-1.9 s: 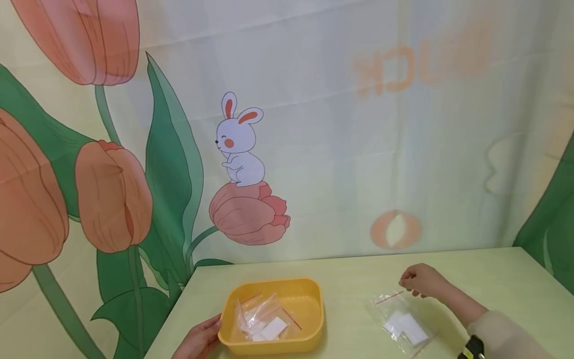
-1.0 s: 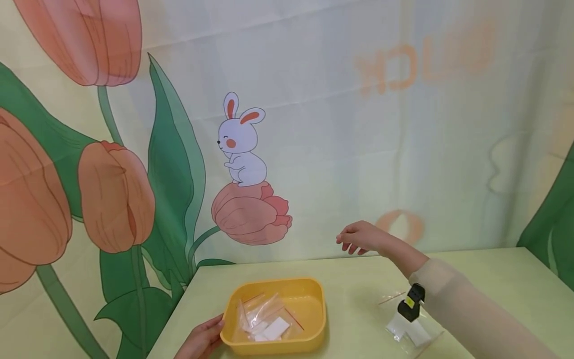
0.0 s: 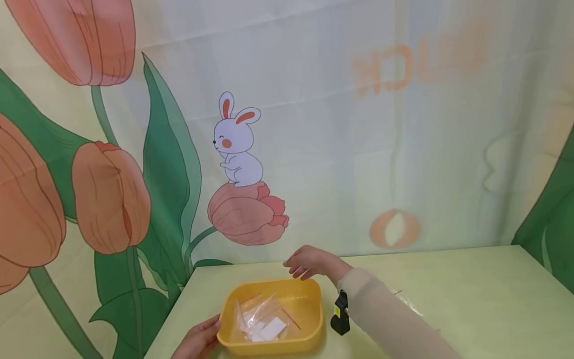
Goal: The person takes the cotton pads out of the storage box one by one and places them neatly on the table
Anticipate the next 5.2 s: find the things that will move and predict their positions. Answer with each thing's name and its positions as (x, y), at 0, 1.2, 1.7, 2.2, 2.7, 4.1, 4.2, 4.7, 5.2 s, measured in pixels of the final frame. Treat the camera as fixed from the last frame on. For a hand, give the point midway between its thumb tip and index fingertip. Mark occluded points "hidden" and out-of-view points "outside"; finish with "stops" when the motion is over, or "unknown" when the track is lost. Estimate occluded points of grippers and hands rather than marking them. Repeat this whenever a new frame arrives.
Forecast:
clear zip bag with white cotton pad: (266, 321) (266, 321) (264, 320) (266, 317) (268, 315) (273, 303) (272, 302) (276, 297) (282, 287)
right hand: (280, 256) (277, 289) (273, 294) unknown

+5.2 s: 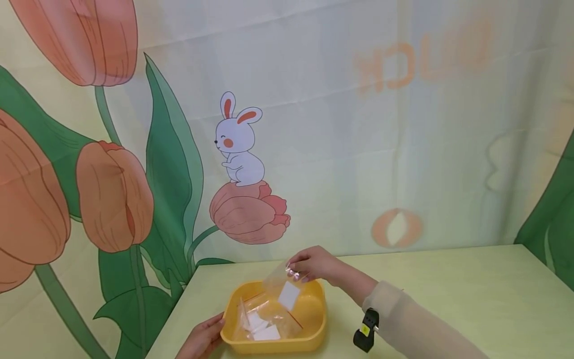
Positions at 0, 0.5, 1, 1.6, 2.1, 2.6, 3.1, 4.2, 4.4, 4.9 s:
clear zip bag with white cotton pad: (283, 286) (294, 274) (312, 266) (337, 273) (351, 295) (370, 317) (379, 324) (395, 336) (404, 331) (429, 329)
right hand: (283, 257) (293, 246) (311, 240) (331, 248) (343, 266) (359, 285) (376, 294) (389, 302) (396, 295) (412, 292)

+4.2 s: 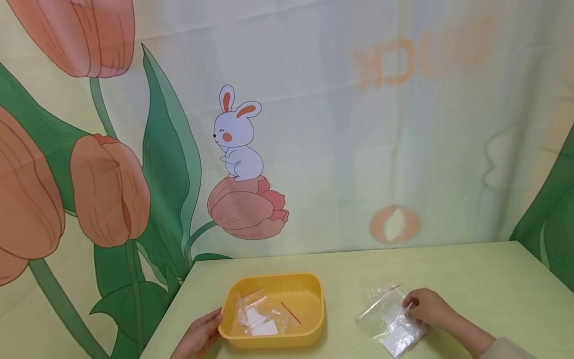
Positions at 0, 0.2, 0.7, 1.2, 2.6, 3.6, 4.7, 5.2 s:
clear zip bag with white cotton pad: (393, 330) (401, 324) (425, 323) stops
right hand: (386, 296) (393, 290) (409, 287) (408, 282) (344, 232) (297, 241) (281, 277) (277, 289)

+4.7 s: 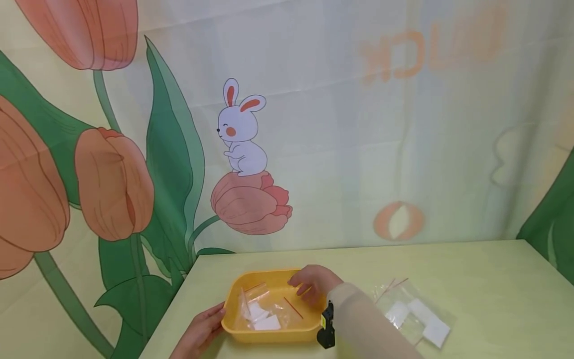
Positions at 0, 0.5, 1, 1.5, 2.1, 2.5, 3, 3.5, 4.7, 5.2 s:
clear zip bag with white cotton pad: (277, 316) (277, 316) (275, 314) (273, 308) (279, 292) (280, 288) (275, 271) (280, 265) (326, 265) (341, 275)
right hand: (284, 273) (279, 284) (282, 297) (277, 286) (274, 272) (276, 267) (272, 257) (279, 250) (320, 253) (332, 263)

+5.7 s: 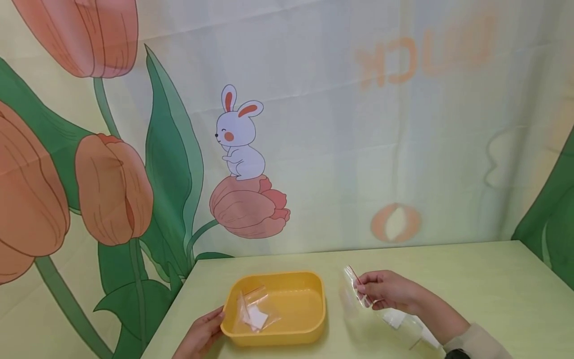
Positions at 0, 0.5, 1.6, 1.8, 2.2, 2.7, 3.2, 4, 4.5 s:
clear zip bag with white cotton pad: (352, 292) (373, 308) (397, 313) stops
right hand: (342, 277) (358, 288) (394, 293) (395, 294) (396, 294) (396, 277) (377, 243) (332, 240) (299, 242)

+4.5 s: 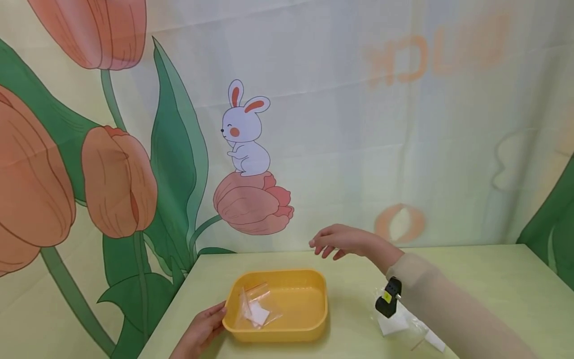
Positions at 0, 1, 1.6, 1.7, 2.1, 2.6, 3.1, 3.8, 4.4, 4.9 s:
clear zip bag with white cotton pad: (249, 308) (249, 308) (249, 308) (249, 308) (248, 307) (252, 299) (254, 286) (265, 271) (269, 258) (285, 252)
right hand: (302, 240) (255, 273) (247, 289) (246, 290) (241, 294) (249, 283) (255, 266) (265, 253) (270, 241) (285, 237)

